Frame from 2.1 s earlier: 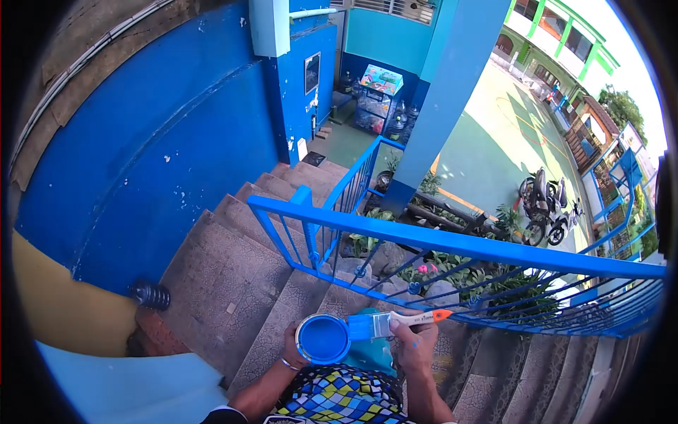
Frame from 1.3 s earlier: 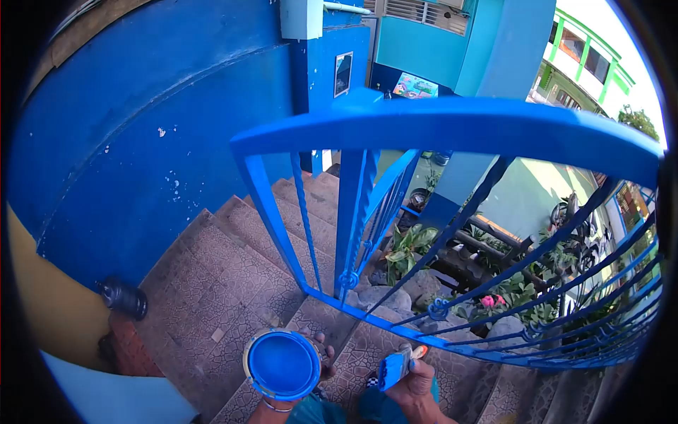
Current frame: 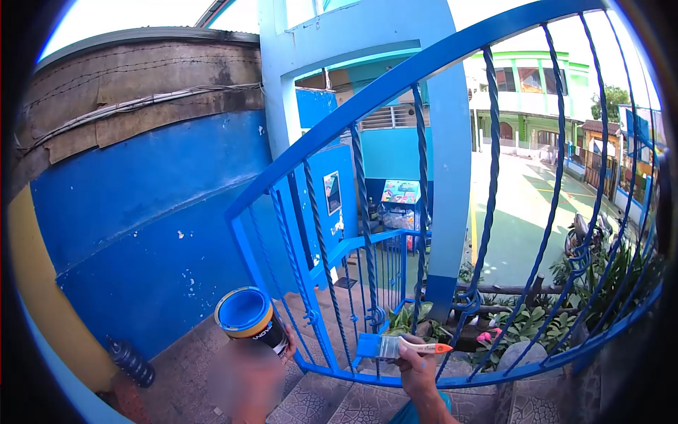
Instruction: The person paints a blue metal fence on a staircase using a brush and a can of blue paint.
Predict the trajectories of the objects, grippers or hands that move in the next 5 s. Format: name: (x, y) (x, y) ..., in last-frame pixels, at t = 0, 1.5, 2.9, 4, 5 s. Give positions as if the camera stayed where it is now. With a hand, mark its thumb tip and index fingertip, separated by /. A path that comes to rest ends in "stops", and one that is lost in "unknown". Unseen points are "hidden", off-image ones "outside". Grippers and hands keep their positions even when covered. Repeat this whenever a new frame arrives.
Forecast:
open can of blue paint: (252, 320) (250, 324) (242, 329) (213, 337) (216, 335)
paintbrush with orange-tipped handle: (402, 347) (314, 205) (277, 233) (299, 216) (300, 213)
left hand: (234, 330)/(270, 315) (232, 337)/(255, 320) (223, 335)/(252, 320) (203, 339)/(224, 326) (204, 339)/(227, 326)
right hand: (399, 347)/(399, 336) (308, 208)/(298, 193) (279, 236)/(281, 231) (287, 212)/(298, 199) (290, 207)/(299, 195)

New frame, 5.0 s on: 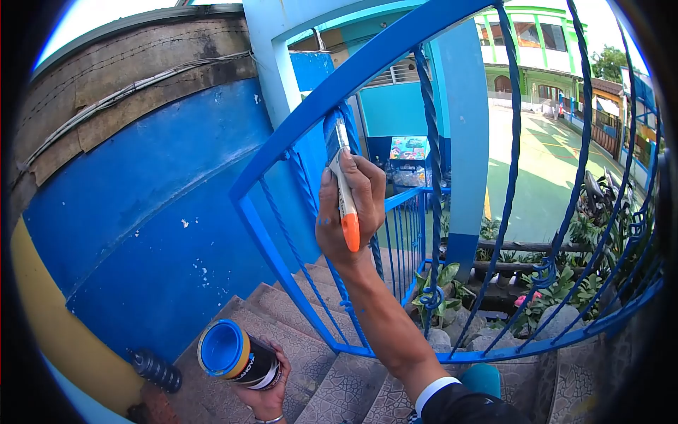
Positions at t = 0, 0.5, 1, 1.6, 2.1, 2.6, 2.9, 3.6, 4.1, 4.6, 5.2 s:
paintbrush with orange-tipped handle: (343, 182) (379, 184) (394, 159) (374, 119) (379, 110) (361, 195) (377, 184) (400, 217) (422, 198) (423, 178) (426, 190)
right hand: (324, 175)/(338, 154) (364, 189)/(364, 163) (376, 169)/(379, 140) (358, 117)/(366, 114) (361, 107)/(369, 96) (355, 190)/(344, 166) (365, 192)/(357, 165) (379, 216)/(380, 191) (396, 196)/(405, 167) (404, 170)/(405, 169) (401, 180)/(408, 165)

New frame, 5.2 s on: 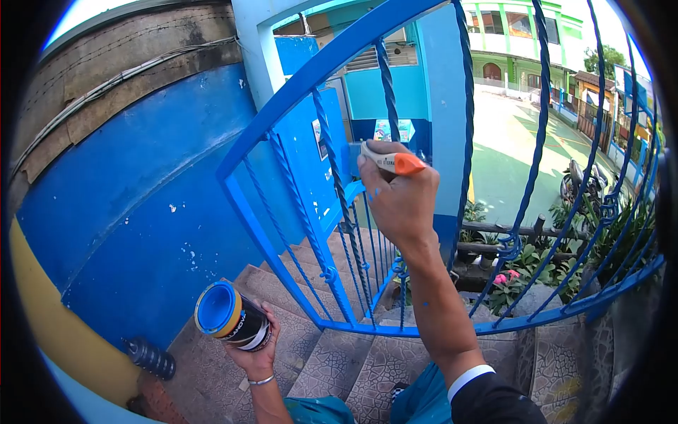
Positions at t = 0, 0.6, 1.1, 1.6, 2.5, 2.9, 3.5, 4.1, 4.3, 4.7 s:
open can of blue paint: (233, 317) (237, 315) (250, 305) (250, 306) (250, 307) (250, 307) (249, 307) (249, 306) (248, 308) (241, 304)
paintbrush with orange-tipped handle: (383, 161) (354, 157) (292, 137) (292, 122) (275, 187) (285, 155) (282, 177) (273, 152) (280, 149) (279, 198)
left hand: (220, 324)/(245, 301) (223, 326)/(244, 301) (233, 319)/(252, 294) (232, 321)/(251, 295) (232, 321)/(252, 296) (232, 319)/(259, 295) (230, 318)/(257, 293) (231, 318)/(257, 292) (231, 320)/(256, 294) (230, 320)/(251, 294)
right hand: (361, 152)/(369, 140) (347, 174)/(344, 157) (295, 152)/(284, 142) (291, 140)/(279, 127) (277, 191)/(273, 181) (293, 172)/(296, 165) (281, 192)/(283, 185) (271, 160)/(279, 156) (283, 162)/(286, 159) (278, 209)/(282, 205)

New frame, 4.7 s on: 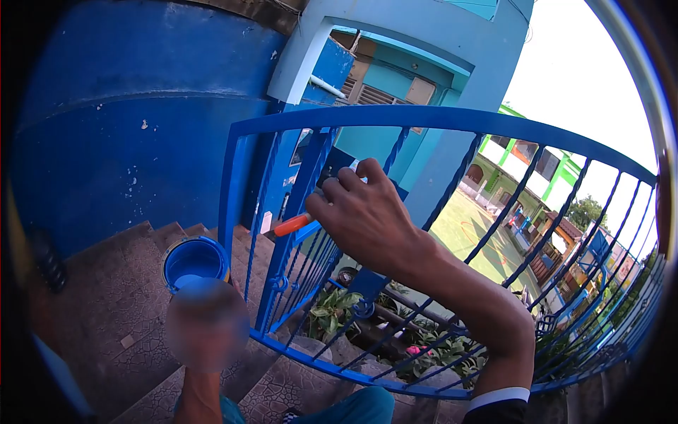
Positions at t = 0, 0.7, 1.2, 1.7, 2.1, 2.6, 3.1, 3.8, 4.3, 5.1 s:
paintbrush with orange-tipped handle: (333, 199) (354, 211) (340, 225) (333, 226) (359, 227) (446, 191) (410, 248) (378, 283) (358, 291) (392, 268)
right hand: (325, 209)/(331, 207) (356, 223)/(347, 216) (337, 237)/(333, 227) (330, 240)/(326, 232) (354, 245)/(346, 235) (428, 189)/(441, 181) (396, 239)/(411, 237) (368, 275)/(380, 269) (351, 284)/(361, 280) (384, 258)/(390, 254)

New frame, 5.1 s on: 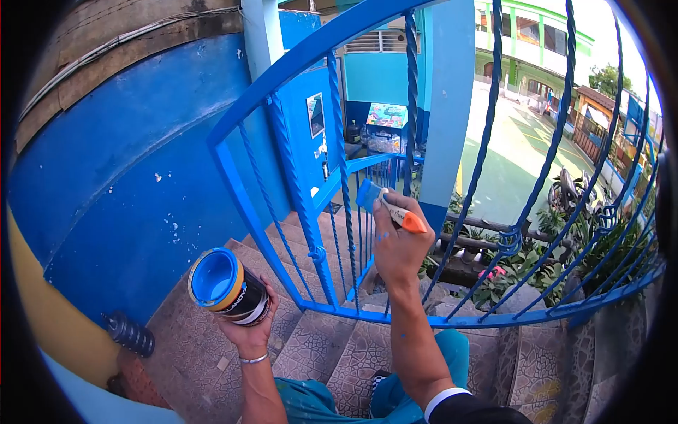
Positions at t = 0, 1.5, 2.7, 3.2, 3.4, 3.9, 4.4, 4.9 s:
open can of blue paint: (228, 287) (228, 288) (226, 290) (226, 289) (226, 288) (229, 288) (241, 283) (265, 280)
paintbrush with orange-tipped handle: (390, 207) (375, 204) (373, 218) (384, 265) (368, 254) (384, 242) (336, 216) (227, 205)
left hand: (212, 296)/(241, 270) (211, 296)/(241, 271) (213, 297)/(238, 272) (213, 295)/(238, 271) (214, 296)/(238, 272) (216, 294)/(243, 270) (222, 289)/(255, 265) (243, 288)/(275, 262)
right hand: (375, 199)/(382, 192) (375, 208)/(384, 201) (375, 223)/(383, 215) (375, 262)/(380, 256) (361, 251)/(367, 245) (371, 242)/(378, 234) (328, 220)/(344, 191) (218, 218)/(222, 189)

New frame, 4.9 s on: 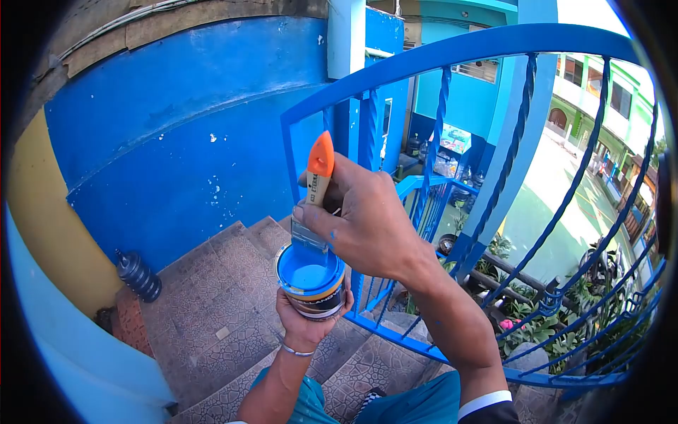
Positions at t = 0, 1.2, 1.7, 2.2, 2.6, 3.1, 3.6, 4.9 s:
open can of blue paint: (312, 280) (317, 286) (313, 283) (299, 262) (300, 265) (290, 270) hidden (297, 270)
paintbrush with orange-tipped handle: (315, 201) (392, 213) (440, 319) (416, 310) (414, 314) (409, 317) (415, 312) (417, 299)
left hand: (286, 281)/(328, 264) (283, 287)/(325, 270) (288, 283)/(332, 268) (281, 265)/(323, 250) (285, 266)/(322, 253) (277, 271)/(314, 257) unknown
right hand: (301, 214)/(312, 182) (385, 201)/(404, 196) (442, 320)/(447, 311) (409, 305)/(418, 299) (406, 308)/(415, 302) (405, 311)/(412, 307) (409, 307)/(415, 302) (412, 291)/(419, 285)

